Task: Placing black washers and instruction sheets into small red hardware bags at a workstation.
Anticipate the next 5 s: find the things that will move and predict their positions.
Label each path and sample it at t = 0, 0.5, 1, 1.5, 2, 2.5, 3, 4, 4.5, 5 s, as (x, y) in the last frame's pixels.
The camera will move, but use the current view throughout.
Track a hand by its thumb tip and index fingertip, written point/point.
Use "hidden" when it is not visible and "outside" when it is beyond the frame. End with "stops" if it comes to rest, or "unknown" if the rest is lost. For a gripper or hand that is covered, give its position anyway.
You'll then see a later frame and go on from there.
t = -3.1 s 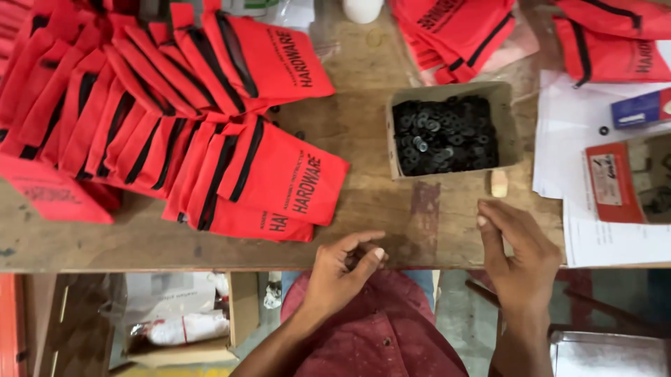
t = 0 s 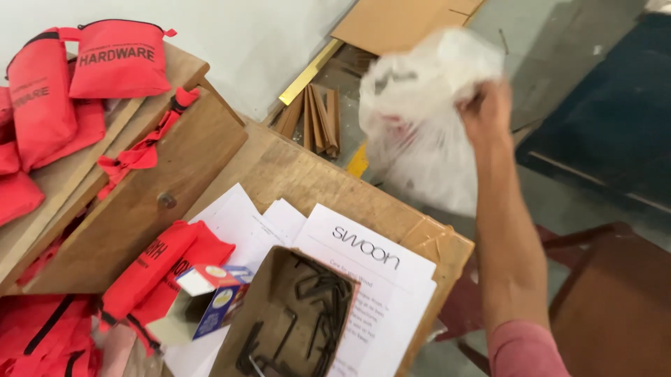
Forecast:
large white plastic bag: (430, 126) (658, 160) (655, 341) (613, 347) (613, 347) (613, 347) outside (529, 351) (560, 367) (533, 360)
brown wooden chair: (608, 304) (608, 304) (608, 304) outside outside outside outside outside stops
right hand: (479, 85)/(482, 76) outside outside outside/(572, 369) (534, 372)/(525, 350) outside outside outside/(473, 365) (498, 364)/(488, 330) (497, 348)/(493, 316)

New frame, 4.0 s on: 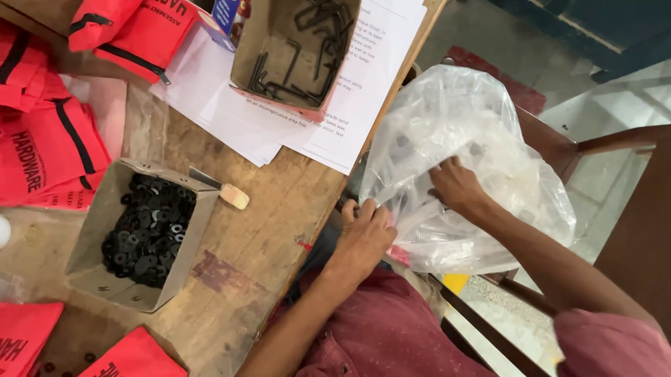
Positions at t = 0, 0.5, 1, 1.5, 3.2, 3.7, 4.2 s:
large white plastic bag: (467, 168) (489, 178) (470, 178) (465, 191) (480, 233) (464, 234) (386, 264)
pile of bagged instruction sheets: hidden (463, 186) hidden hidden (513, 169) (416, 79) outside
left hand: (382, 236)/(384, 238) (385, 238)/(386, 239) (382, 235)/(386, 235) (385, 233)/(391, 232) (407, 229)/(407, 217) (402, 218)/(413, 189) (363, 244)/(372, 213)
right hand: (431, 199)/(424, 177) (441, 180)/(435, 155) (443, 163)/(441, 140) (419, 187)/(421, 168) (545, 234)/(557, 204) unknown

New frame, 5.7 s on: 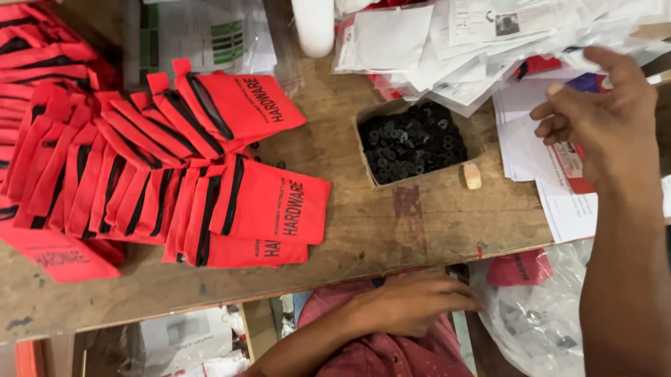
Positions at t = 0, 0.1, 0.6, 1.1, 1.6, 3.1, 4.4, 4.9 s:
pile of bagged instruction sheets: (477, 42) (477, 42) (477, 42) (477, 42) (425, 28) (380, 29) (396, 63) (396, 63)
left hand: (430, 318)/(480, 309) (426, 312)/(472, 303) (396, 293)/(428, 279) (397, 290)/(432, 274) (400, 283)/(427, 266) (385, 290)/(411, 271) (390, 287)/(412, 270) (382, 279)/(398, 265)
right hand: (557, 91)/(584, 59) (543, 110)/(555, 87) (492, 136)/(508, 113) (567, 69)/outside (503, 15)/outside (356, 77)/(360, 0) (478, 147)/(481, 135) (447, 155)/(443, 141)

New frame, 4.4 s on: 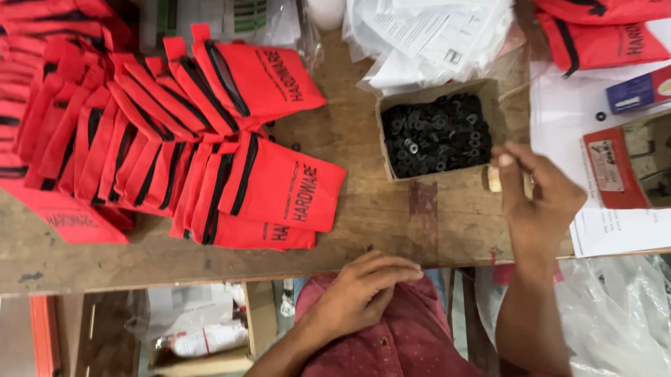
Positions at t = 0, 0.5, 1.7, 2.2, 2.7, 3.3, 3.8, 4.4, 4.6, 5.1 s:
handful of black washers: hidden hidden (374, 254) (371, 244) (373, 233) (368, 231) (368, 226) stops
left hand: (391, 288)/(415, 275) (383, 279)/(402, 268) (368, 226)/(389, 221) (375, 230)/(388, 211) (328, 209)/(382, 196) (319, 207)/(380, 193) stops
right hand: (504, 156)/(510, 143) (469, 161)/(467, 145) (393, 240)/(377, 220) (439, 162)/(439, 137) (440, 149)/(435, 137) (390, 222)/(384, 210) (387, 212)/(375, 197) (400, 212)/(389, 200) (390, 225)/(379, 210) (402, 237)/(386, 222)

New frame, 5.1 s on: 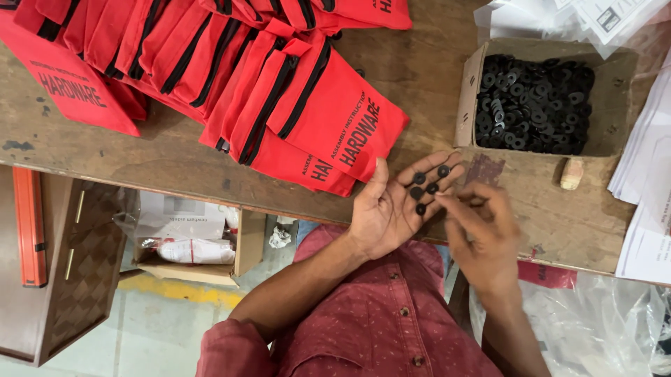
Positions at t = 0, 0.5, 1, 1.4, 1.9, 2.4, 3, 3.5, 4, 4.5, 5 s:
handful of black washers: (427, 187) (425, 190) (425, 190) (433, 193) (442, 196) (450, 199) (506, 222) (558, 220) (526, 223) hidden hidden
red zippered hardware pouch: (341, 109) (341, 109) (341, 109) (341, 109) (341, 109) (352, 133) (447, 179) (463, 209) (464, 213) (465, 212) (456, 197)
left hand: (376, 154)/(445, 154) (377, 156)/(445, 157) (375, 158)/(446, 157) (438, 178)/(466, 200) (468, 202)/(498, 184) (313, 130)/(302, 116) (414, 174)/(438, 178) (465, 203)/(509, 196) (473, 202)/(511, 202) (469, 202)/(509, 204) (463, 189)/(492, 187)
right hand: (452, 212)/(444, 192) (446, 209)/(433, 179) (440, 228)/(423, 209) (489, 200)/(469, 182) (477, 185)/(457, 165) (481, 182)/(449, 175) (549, 211)/(509, 196) (587, 198)/(544, 196) (541, 201)/(504, 200) (571, 182)/(487, 202) outside

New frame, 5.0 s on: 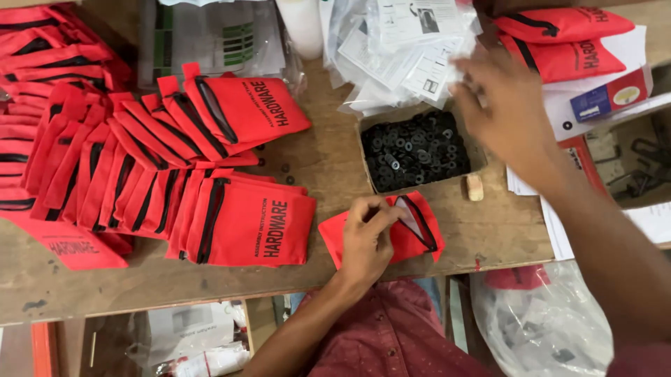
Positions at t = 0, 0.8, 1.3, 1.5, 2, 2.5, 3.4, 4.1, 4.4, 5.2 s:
red zippered hardware pouch: (383, 230) (377, 227) (377, 231) (370, 225) (370, 225) (370, 225) (370, 225) (370, 225) (375, 228) (374, 236)
instruction sheets in clear sleeves: (419, 26) (439, 80) (457, 143) (423, 219) (421, 202) (407, 215) (423, 267) (483, 225) (492, 224) (423, 235)
left hand: (385, 222)/(399, 213) (398, 221)/(405, 207) (374, 205)/(373, 192) (381, 218)/(374, 178) (361, 221)/(369, 216) (386, 227)/(366, 210) (379, 272)/(387, 252) (420, 248)/(420, 215) (398, 229)/(412, 215) (398, 241)/(410, 236)
right hand: (451, 94)/(449, 71) (512, 42)/(515, 46) (527, 114)/(528, 113) (492, 161)/(501, 154) (509, 175)/(513, 173) (440, 227)/(433, 209) (474, 263)/(458, 259) (467, 244)/(473, 222) (498, 243)/(499, 217) (433, 249)/(416, 228)

